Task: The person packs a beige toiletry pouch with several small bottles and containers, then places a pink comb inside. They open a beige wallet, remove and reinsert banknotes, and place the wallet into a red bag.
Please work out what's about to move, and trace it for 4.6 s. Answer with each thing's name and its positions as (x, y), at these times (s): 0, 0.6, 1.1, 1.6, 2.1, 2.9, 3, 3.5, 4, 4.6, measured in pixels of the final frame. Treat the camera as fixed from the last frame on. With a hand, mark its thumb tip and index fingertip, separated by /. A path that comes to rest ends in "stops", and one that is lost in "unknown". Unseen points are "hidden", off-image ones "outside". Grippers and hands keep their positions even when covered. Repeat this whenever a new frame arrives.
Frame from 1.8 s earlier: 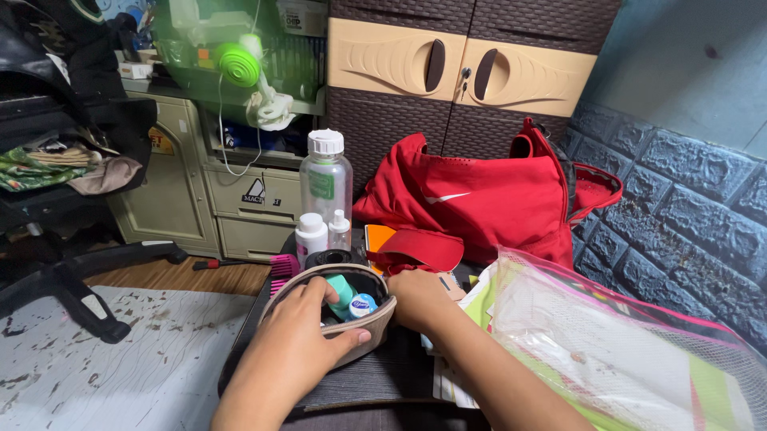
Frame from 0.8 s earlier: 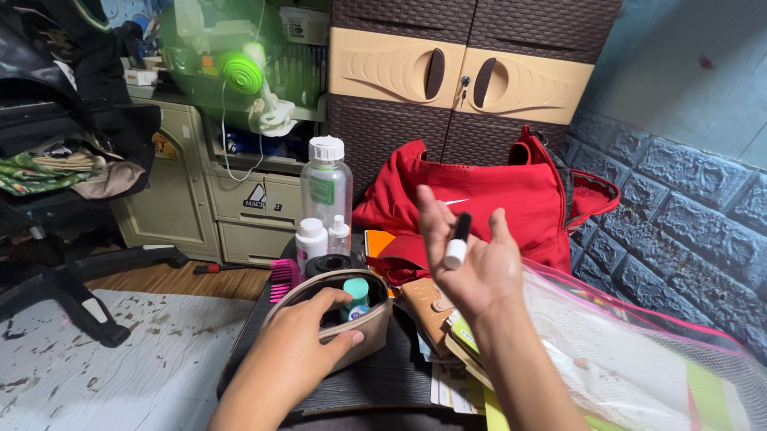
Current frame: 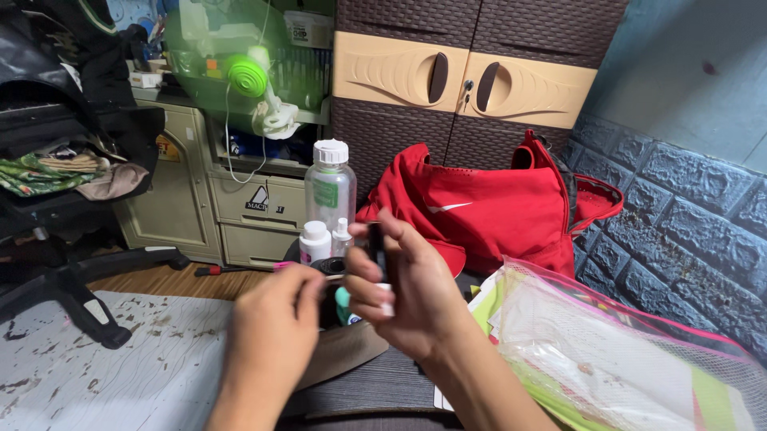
beige toiletry pouch: (336, 340) (322, 353) (322, 334) (332, 335) (328, 334) (332, 330) (333, 331) (329, 338) (329, 338) (326, 346)
small black and white tube: (379, 263) (310, 275) (319, 299) (329, 322) (329, 322) (329, 322) (329, 322) (329, 322) (329, 322) hidden
small blue and white tube: hidden hidden hidden hidden hidden hidden hidden hidden (422, 243) (382, 261)
left hand: (317, 283)/(315, 276) (301, 354)/(294, 336) (303, 364)/(283, 334) (301, 324)/(284, 330) (299, 311)/(281, 326) (330, 331)/(313, 307) (329, 329)/(310, 303) (302, 310)/(288, 301) (302, 301)/(291, 302) (265, 266)/(298, 312)
right hand: (389, 220)/(359, 237) (297, 272)/(293, 261) (330, 315)/(327, 296) (413, 277)/(425, 251) (418, 307)/(418, 290) (400, 342)/(401, 312) (402, 339)/(399, 311) (394, 329)/(398, 312) (450, 217)/(424, 220) (450, 221)/(371, 227)

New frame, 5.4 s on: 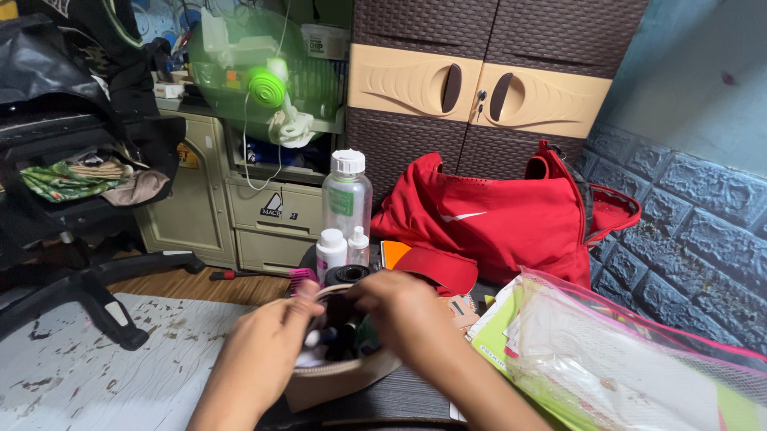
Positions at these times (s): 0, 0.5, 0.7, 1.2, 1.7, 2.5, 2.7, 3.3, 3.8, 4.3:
beige toiletry pouch: (339, 357) (352, 340) (353, 339) (362, 346) (376, 353) (306, 363) (304, 366) (346, 356) (336, 354) (420, 269)
left hand: (311, 280)/(313, 316) (366, 363)/(333, 265) (364, 348)/(345, 295) (399, 328)/(394, 293) (393, 325)/(390, 298) (401, 319)/(390, 304) (406, 318)/(391, 306) (282, 306)/(264, 329) (305, 289)/(286, 307) (303, 301)/(363, 264)
right hand: (380, 317)/(356, 298) (412, 332)/(405, 316) (404, 335)/(402, 319) (410, 316)/(420, 320) (397, 290)/(404, 307) (411, 331)/(411, 309) (397, 340)/(401, 325) (384, 335)/(392, 308) (349, 372)/(387, 334) (474, 241)/(458, 239)

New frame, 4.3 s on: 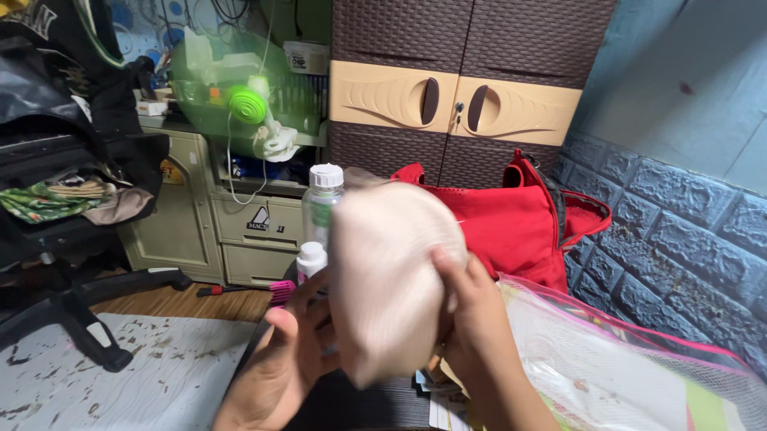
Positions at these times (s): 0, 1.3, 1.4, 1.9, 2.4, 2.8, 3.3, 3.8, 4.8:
beige toiletry pouch: (391, 278) (230, 311) (238, 302) (272, 297) (279, 296) (279, 296) (278, 301) (283, 308) (287, 325)
pink comb: (283, 292) (296, 339) (300, 344) (324, 361) (322, 368) (327, 372) (368, 352) (362, 288) (366, 296)
left hand: (272, 316)/(337, 275) (210, 319)/(181, 293) (222, 309)/(195, 286) (273, 306)/(251, 277) (289, 302)/(266, 280) (288, 302)/(268, 281) (302, 305)/(270, 287) (296, 300)/(257, 285) (278, 289)/(225, 285)
right hand: (442, 249)/(429, 247) (287, 417)/(299, 395) (301, 414)/(309, 395) (351, 398)/(365, 374) (336, 400)/(352, 375) (338, 406)/(364, 374) (395, 379)/(398, 373) (373, 302)/(378, 299) (412, 283)/(424, 248)

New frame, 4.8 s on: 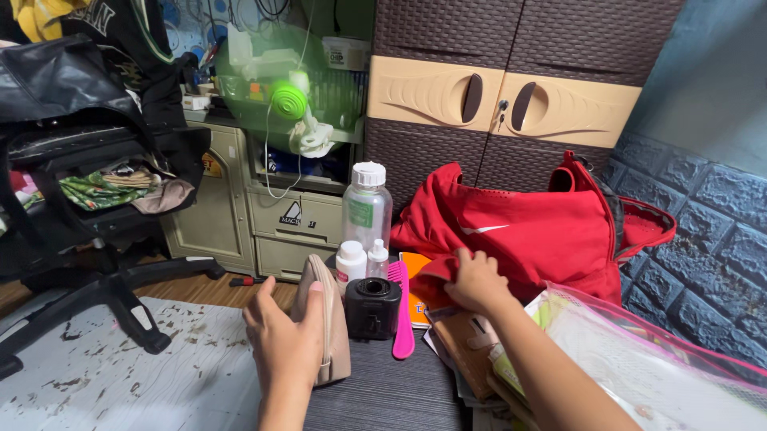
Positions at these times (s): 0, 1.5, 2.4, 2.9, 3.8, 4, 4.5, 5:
beige wallet: (469, 342) (474, 351) (472, 326) (505, 290) (554, 287) (523, 287) (488, 306) (547, 319)
left hand: (318, 288)/(266, 280) (455, 357)/(445, 321) (470, 374)/(454, 272) (484, 345)/(479, 259) (511, 348)/(487, 290) (521, 331)/(480, 290) (429, 313)/(440, 313) (429, 299)/(457, 291)
right hand: (446, 289)/(460, 253) (490, 358)/(502, 323) (515, 311)/(528, 286) (464, 312)/(515, 255) (549, 286)/(571, 263) (555, 291)/(571, 271) (556, 301)/(522, 294) (639, 310)/(601, 295)

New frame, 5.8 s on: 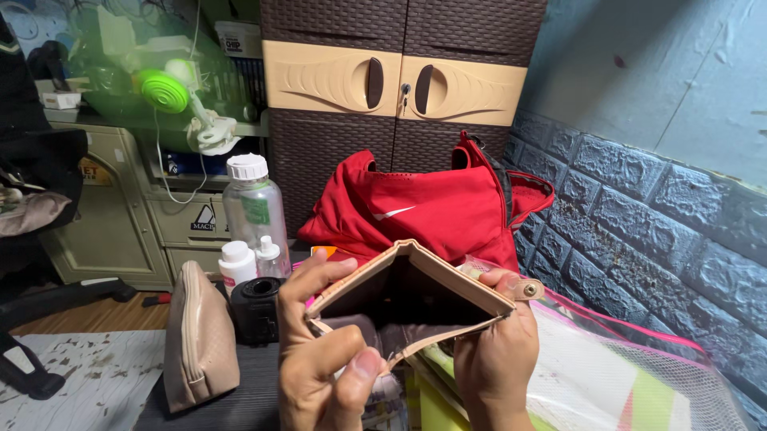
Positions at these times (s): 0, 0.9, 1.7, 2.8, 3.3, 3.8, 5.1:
beige wallet: (405, 305) (371, 280) (331, 288) (206, 313) (247, 319) (282, 316) (305, 331)
purple banknote: (367, 382) (367, 382) (367, 382) (330, 330) (351, 350) (303, 188) (317, 256)
left hand: (369, 365)/(376, 371) (380, 310)/(292, 242) (265, 310)/(291, 286) (172, 312)/(183, 295) (181, 313)/(203, 291) (196, 332)/(227, 293) (240, 333)/(260, 306)
right hand: (518, 282)/(487, 282) (508, 282)/(466, 264) (466, 279)/(430, 249) (328, 359)/(360, 350) (367, 318)/(379, 320) (391, 199)/(390, 180) (358, 263)/(354, 265)

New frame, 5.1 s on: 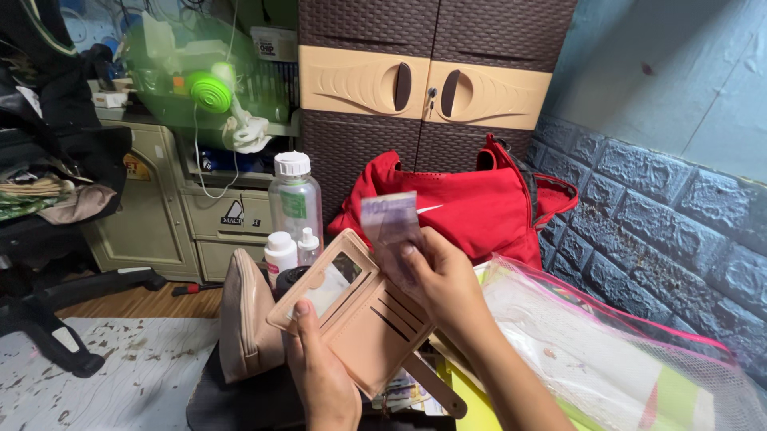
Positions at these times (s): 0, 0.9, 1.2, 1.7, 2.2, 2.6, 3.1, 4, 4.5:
beige wallet: (354, 311) (350, 314) (357, 316) (362, 315) (367, 318) (360, 314) (359, 312) (335, 301) (322, 295)
purple banknote: (393, 233) (400, 268) (405, 274) (410, 263) (407, 273) (393, 260) hidden hidden hidden
left hand: (298, 309)/(310, 288) (290, 294)/(315, 281) (294, 293)/(316, 280) (300, 293)/(325, 276) (308, 294)/(325, 279) (301, 292)/(326, 278) (298, 289)/(320, 276) (275, 284)/(295, 271) (265, 287)/(290, 273)
right hand: (403, 250)/(398, 253) (400, 283)/(390, 282) (401, 286)/(394, 288) (397, 260)/(391, 263) (397, 263)/(385, 286) (391, 298)/(371, 283) (385, 312)/(360, 286) (361, 312)/(346, 284) (363, 275)/(360, 255)

